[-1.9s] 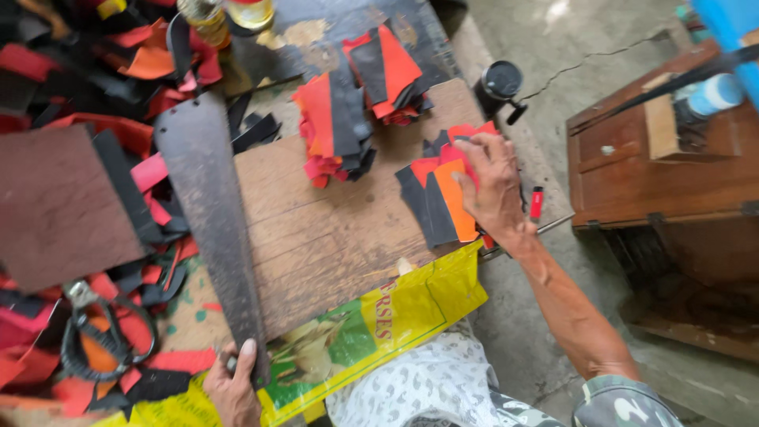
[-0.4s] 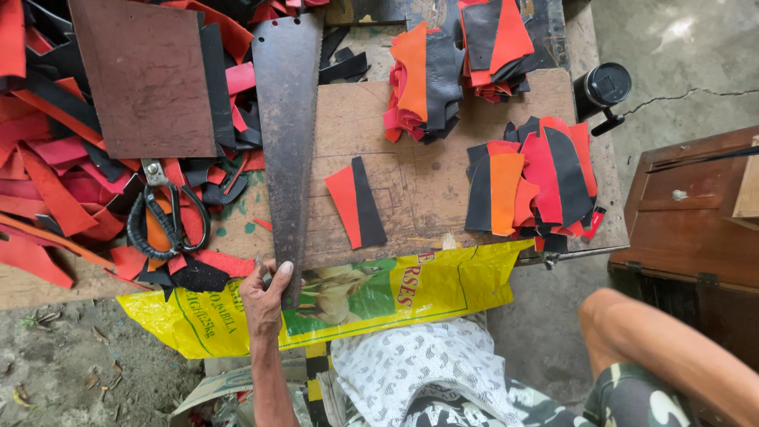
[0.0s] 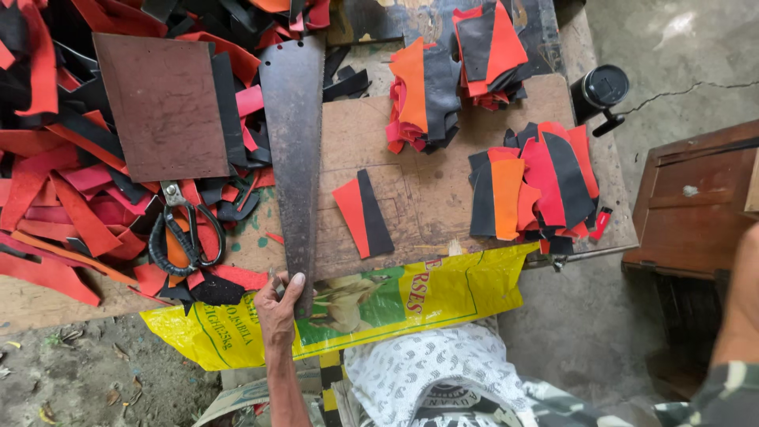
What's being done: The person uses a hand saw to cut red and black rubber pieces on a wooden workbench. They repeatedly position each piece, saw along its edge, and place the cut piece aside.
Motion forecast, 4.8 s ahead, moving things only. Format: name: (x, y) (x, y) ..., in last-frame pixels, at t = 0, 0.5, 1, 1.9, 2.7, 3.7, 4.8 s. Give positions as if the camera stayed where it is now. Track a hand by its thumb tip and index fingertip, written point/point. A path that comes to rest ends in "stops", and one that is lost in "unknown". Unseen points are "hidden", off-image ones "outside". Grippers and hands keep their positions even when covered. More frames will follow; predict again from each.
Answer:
hand saw blade: (295, 160) (295, 160) (295, 160) (283, 202) (284, 208) (294, 199) (294, 204)
red and black rubber piece: (363, 215) (363, 215) (363, 215) (363, 215) (358, 229) (354, 224) (352, 225)
small metal knife: (272, 280) (272, 283) (276, 289) (244, 312) (254, 342) hidden (269, 330)
left hand: (298, 275)/(300, 279) (297, 282)/(299, 287) (300, 287)/(302, 293) (275, 306)/(279, 301) (281, 341)/(287, 329) (295, 323)/(298, 312) (296, 321)/(300, 310)
right hand: (459, 314)/(453, 286) (474, 317)/(465, 291) (524, 253)/(527, 228) (397, 253)/(384, 239) (361, 231)/(341, 213) (383, 213)/(376, 195) (382, 240)/(378, 216)

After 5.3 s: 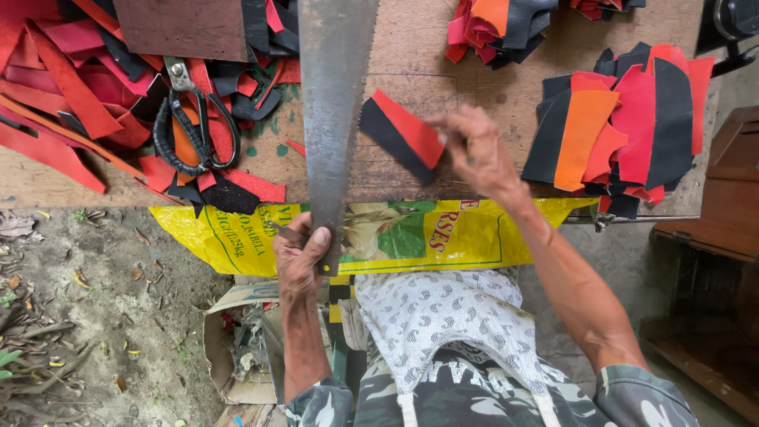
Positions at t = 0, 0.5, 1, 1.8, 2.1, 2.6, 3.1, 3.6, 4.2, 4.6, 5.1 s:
hand saw blade: (333, 89) (357, 80) (375, 82) (387, 83) (392, 96) stops
red and black rubber piece: (402, 135) (418, 124) (413, 123) (420, 124) (420, 122) (419, 124) (432, 115) stops
small metal knife: (289, 235) (308, 228) (327, 233) (341, 211) (345, 215) (362, 222) (364, 224) (363, 225) (312, 235) (348, 195) (350, 167)
left hand: (324, 234)/(326, 225) (340, 227)/(344, 220) (361, 236)/(362, 228) (360, 209)/(368, 211) (370, 217)/(379, 219) (382, 214)/(389, 215) (381, 216)/(387, 215) (378, 217)/(385, 214) (318, 220)/(327, 202) (360, 170)/(356, 176) (357, 133)/(360, 129)
right hand: (440, 136)/(429, 124) (475, 112)/(463, 98) (448, 106)/(442, 79) (431, 166)/(446, 99) (438, 156)/(446, 86) (440, 155)/(446, 88) (442, 159)/(446, 91) (385, 165)/(381, 131) stops

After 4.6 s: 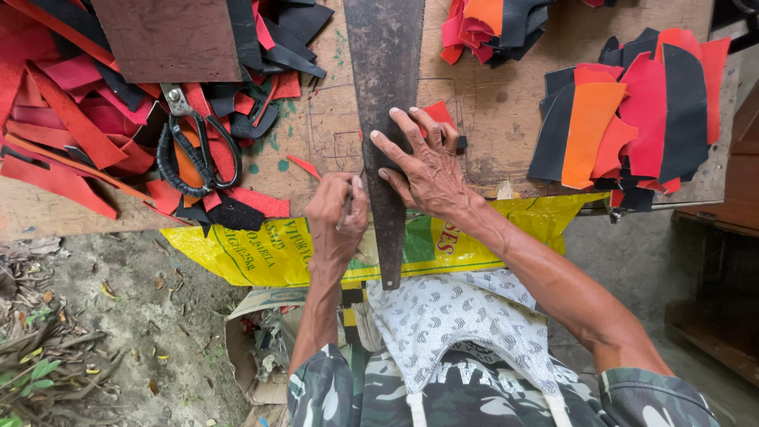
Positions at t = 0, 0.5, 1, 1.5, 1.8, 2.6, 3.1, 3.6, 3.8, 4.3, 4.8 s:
hand saw blade: (387, 102) (387, 102) (387, 102) (387, 102) (387, 102) (387, 102) (379, 106) (324, 108) (322, 109) (369, 108) (394, 100)
red and black rubber piece: (432, 119) (432, 119) (432, 119) (432, 119) (432, 119) (432, 119) (418, 129) (397, 139) (398, 137) (394, 140) (367, 139)
small metal knife: (346, 206) (346, 178) (364, 189) (364, 234) (346, 184) (367, 237) (359, 252) (246, 241) (246, 236) (329, 242) (358, 236)
left hand: (357, 181)/(353, 187) (351, 144)/(355, 139) (361, 151)/(360, 145) (364, 198)/(363, 197) (349, 147)/(354, 142) (366, 202)/(364, 194) (379, 244)/(380, 239) (275, 239)/(285, 228) (273, 239)/(282, 228) (358, 240)/(364, 241) (385, 240)/(391, 243)
right hand: (383, 175)/(374, 138) (385, 172)/(374, 135) (383, 171)/(372, 134) (383, 173)/(370, 136) (382, 172)/(371, 136) (381, 172)/(369, 135) (415, 162)/(397, 124) (420, 163)/(384, 154) (440, 150)/(421, 130) (409, 196)/(402, 144) (416, 188)/(422, 146)

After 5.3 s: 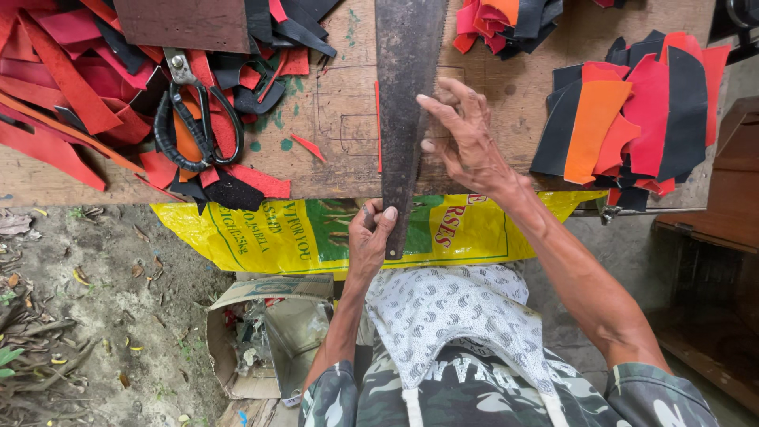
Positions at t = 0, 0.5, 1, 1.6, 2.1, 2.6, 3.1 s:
small metal knife: (370, 216) (370, 217) (371, 219) (370, 217) (370, 217) (336, 196) (381, 198)
left hand: (392, 209)/(395, 207) (395, 209)/(395, 213) (396, 206)/(396, 213) (397, 207)/(396, 212) (395, 209)/(397, 213) (345, 186)/(336, 158) (389, 183)/(382, 180)
right hand: (421, 152)/(418, 100) (400, 146)/(397, 99) (401, 142)/(397, 96) (398, 169)/(393, 92) (397, 167)/(393, 92) (397, 165)/(398, 90) (399, 166)/(402, 92)

